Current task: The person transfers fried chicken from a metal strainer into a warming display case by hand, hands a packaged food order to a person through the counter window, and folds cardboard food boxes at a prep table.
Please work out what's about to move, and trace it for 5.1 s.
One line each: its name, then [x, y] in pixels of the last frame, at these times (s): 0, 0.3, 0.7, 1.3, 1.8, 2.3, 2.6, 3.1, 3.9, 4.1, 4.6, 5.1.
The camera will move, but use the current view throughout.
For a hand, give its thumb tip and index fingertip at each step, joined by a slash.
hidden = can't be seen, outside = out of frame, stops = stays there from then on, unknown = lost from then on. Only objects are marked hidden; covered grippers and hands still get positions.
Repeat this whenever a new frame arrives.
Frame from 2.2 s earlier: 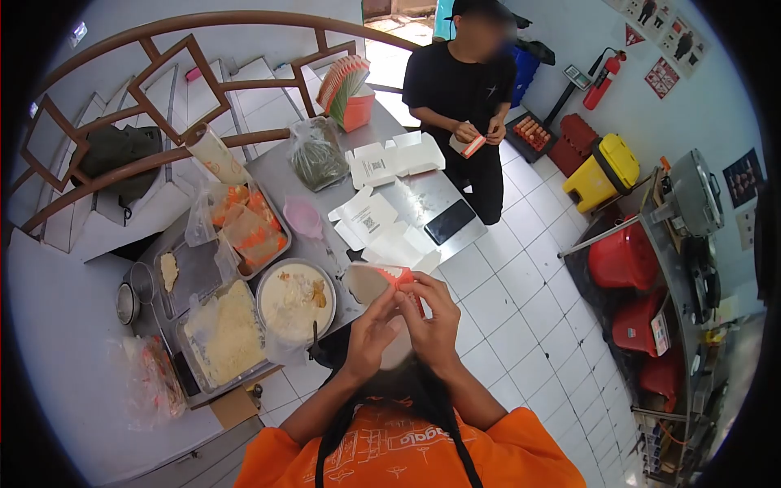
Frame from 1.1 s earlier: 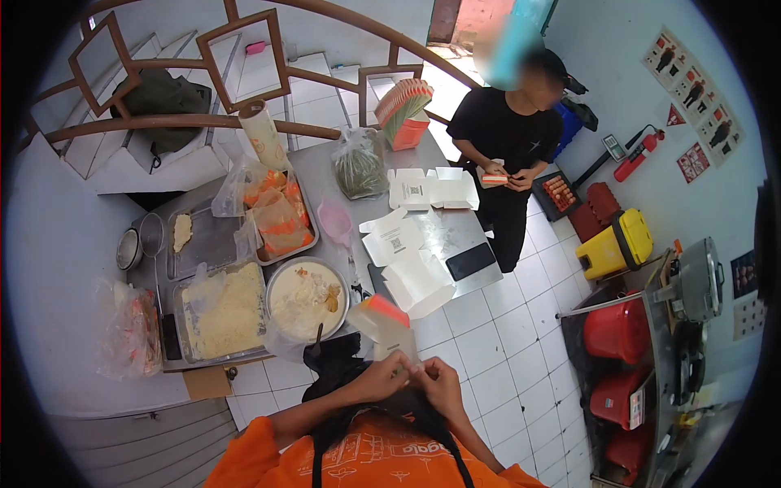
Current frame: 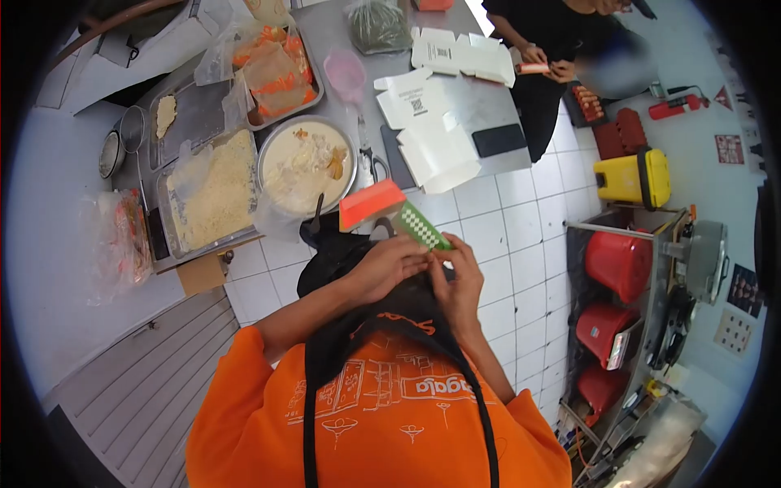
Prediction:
printed cardboard food box: [390, 217] [420, 194] [398, 59] [386, 63] stops
printed cardboard food box: [427, 131] [427, 131] [427, 131] [427, 131] [434, 147] [448, 98] [426, 139] [473, 166] [389, 139] [421, 135] [426, 149] [446, 154]
left hand: [420, 247]/[431, 241] [440, 251]/[446, 224] [386, 243]/[392, 231] [396, 238]/[399, 225] [422, 231]/[420, 207] [449, 135]/[443, 104] [434, 169]/[434, 146] [503, 150]/[512, 144] [469, 175]/[468, 155] [473, 180]/[476, 158] [469, 189]/[464, 159] [469, 205]/[468, 168]
right hand: [437, 256]/[439, 249] [460, 224]/[463, 216] [435, 85]/[425, 90] [451, 191]/[449, 173] [454, 159]/[451, 155] [486, 110]/[477, 105] [464, 160]/[457, 154] [472, 179]/[531, 128] [474, 185]/[488, 170] [481, 196]/[489, 178] [473, 193]/[474, 177] [476, 190]/[494, 180]

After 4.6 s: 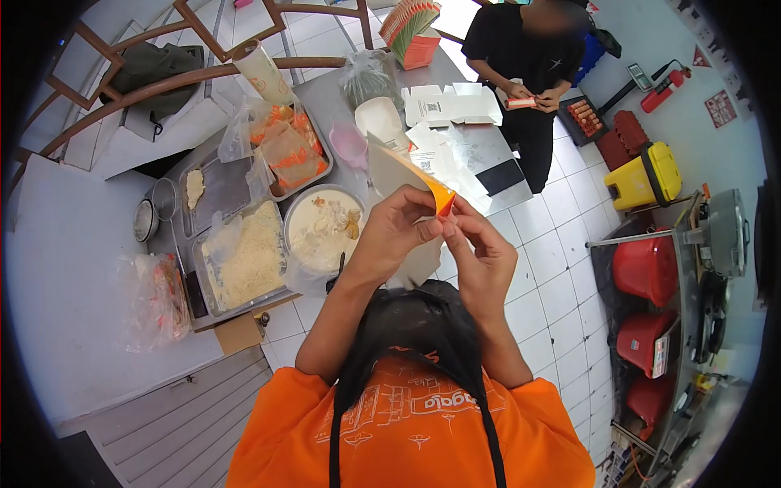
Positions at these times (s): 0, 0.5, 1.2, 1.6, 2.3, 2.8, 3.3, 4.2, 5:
printed cardboard food box: [412, 201] [428, 203] [418, 222] [412, 241] [418, 249] [421, 260] [415, 247] [483, 299] [478, 363]
left hand: [439, 226]/[436, 204] [441, 239]/[439, 210] [422, 239]/[426, 222] [403, 227]/[415, 217] [432, 283]/[437, 264] [431, 319]/[433, 312] [434, 317]/[434, 308] [452, 342]/[462, 328] [460, 377]/[480, 369]
right hand: [446, 229]/[446, 216] [449, 226]/[460, 215] [421, 239]/[442, 206] [414, 282]/[418, 265] [422, 285]/[435, 281] [445, 317]/[441, 316] [446, 315]/[441, 312] [473, 378]/[471, 377] [473, 385]/[506, 375]

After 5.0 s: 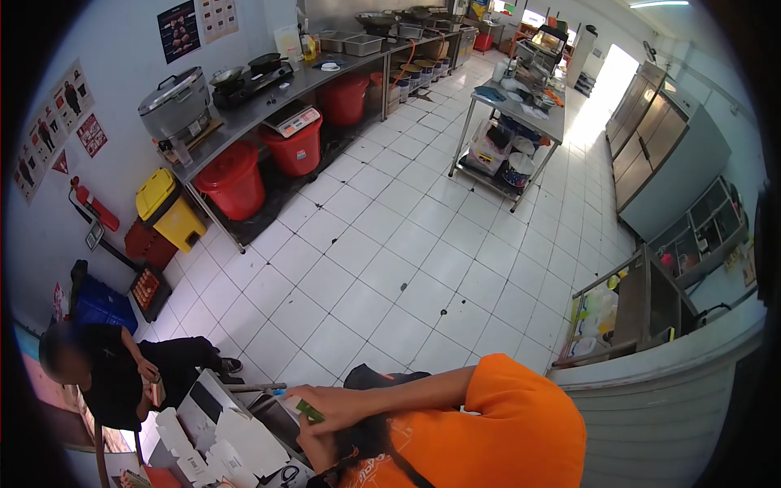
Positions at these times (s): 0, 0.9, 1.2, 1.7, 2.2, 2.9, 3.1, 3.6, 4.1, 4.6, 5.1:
printed cardboard food box: [305, 415] [219, 437] [220, 446] [225, 459] [227, 454] [279, 438] [265, 446] [262, 434] [262, 434] [253, 423] [245, 409]
left hand: [329, 417]/[313, 404] [262, 419]/[254, 410] [243, 426]/[236, 415] [243, 429]/[239, 419] [261, 436]/[250, 427] [268, 455]/[262, 445] [278, 437]/[247, 421] [276, 427]/[269, 419] [286, 426]/[284, 418] [279, 417]/[266, 407] [266, 412]/[257, 402]
right hand: [316, 420]/[294, 396] [263, 419]/[255, 404] [252, 418]/[243, 409] [242, 423]/[236, 418] [249, 433]/[240, 418] [258, 415]/[253, 408] [253, 418]/[255, 411] [266, 415]/[267, 411] [274, 427]/[271, 418] [267, 417]/[260, 412] [271, 414]/[258, 404]

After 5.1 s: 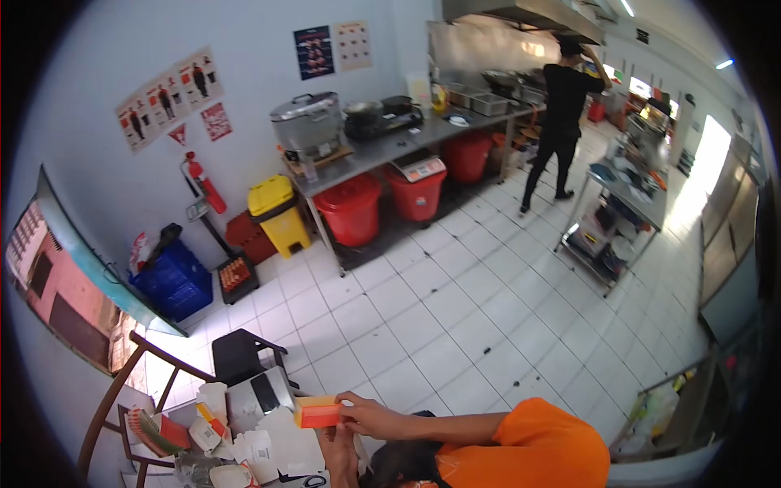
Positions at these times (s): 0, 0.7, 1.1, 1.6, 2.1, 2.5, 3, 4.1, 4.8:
printed cardboard food box: [320, 414] [341, 428] [345, 438] [334, 450] [337, 457] [340, 464] [248, 456] [243, 460] [278, 456]
left hand: [338, 423]/[332, 411] [299, 438]/[306, 424] [319, 431]/[319, 425] [307, 437]/[272, 435] [315, 443]/[303, 434] [322, 452]/[310, 451] [234, 440]/[231, 439] [245, 450]/[236, 445] [290, 450]/[290, 446]
right hand: [345, 426]/[336, 414] [337, 408]/[332, 396] [324, 411]/[321, 402] [324, 430]/[309, 408] [320, 440]/[307, 421] [326, 439]/[313, 429] [257, 438]/[247, 434] [246, 451]/[241, 445] [292, 447]/[293, 437]

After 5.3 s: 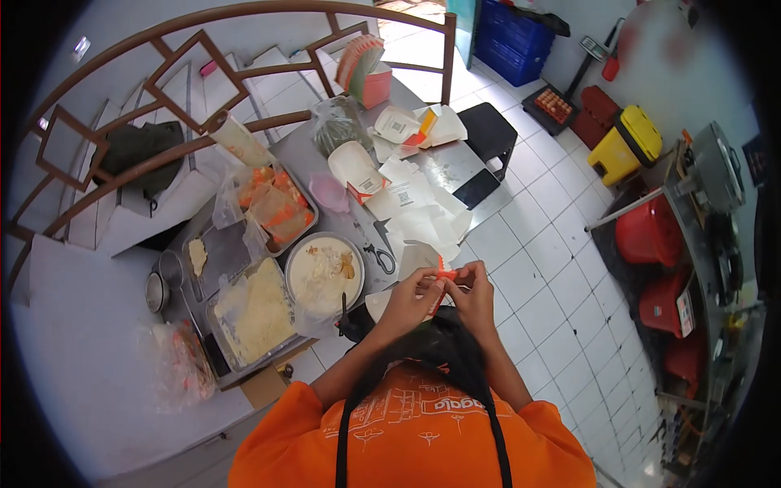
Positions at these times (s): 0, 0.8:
right hand: [444, 279]/[457, 275] [427, 283]/[434, 281]

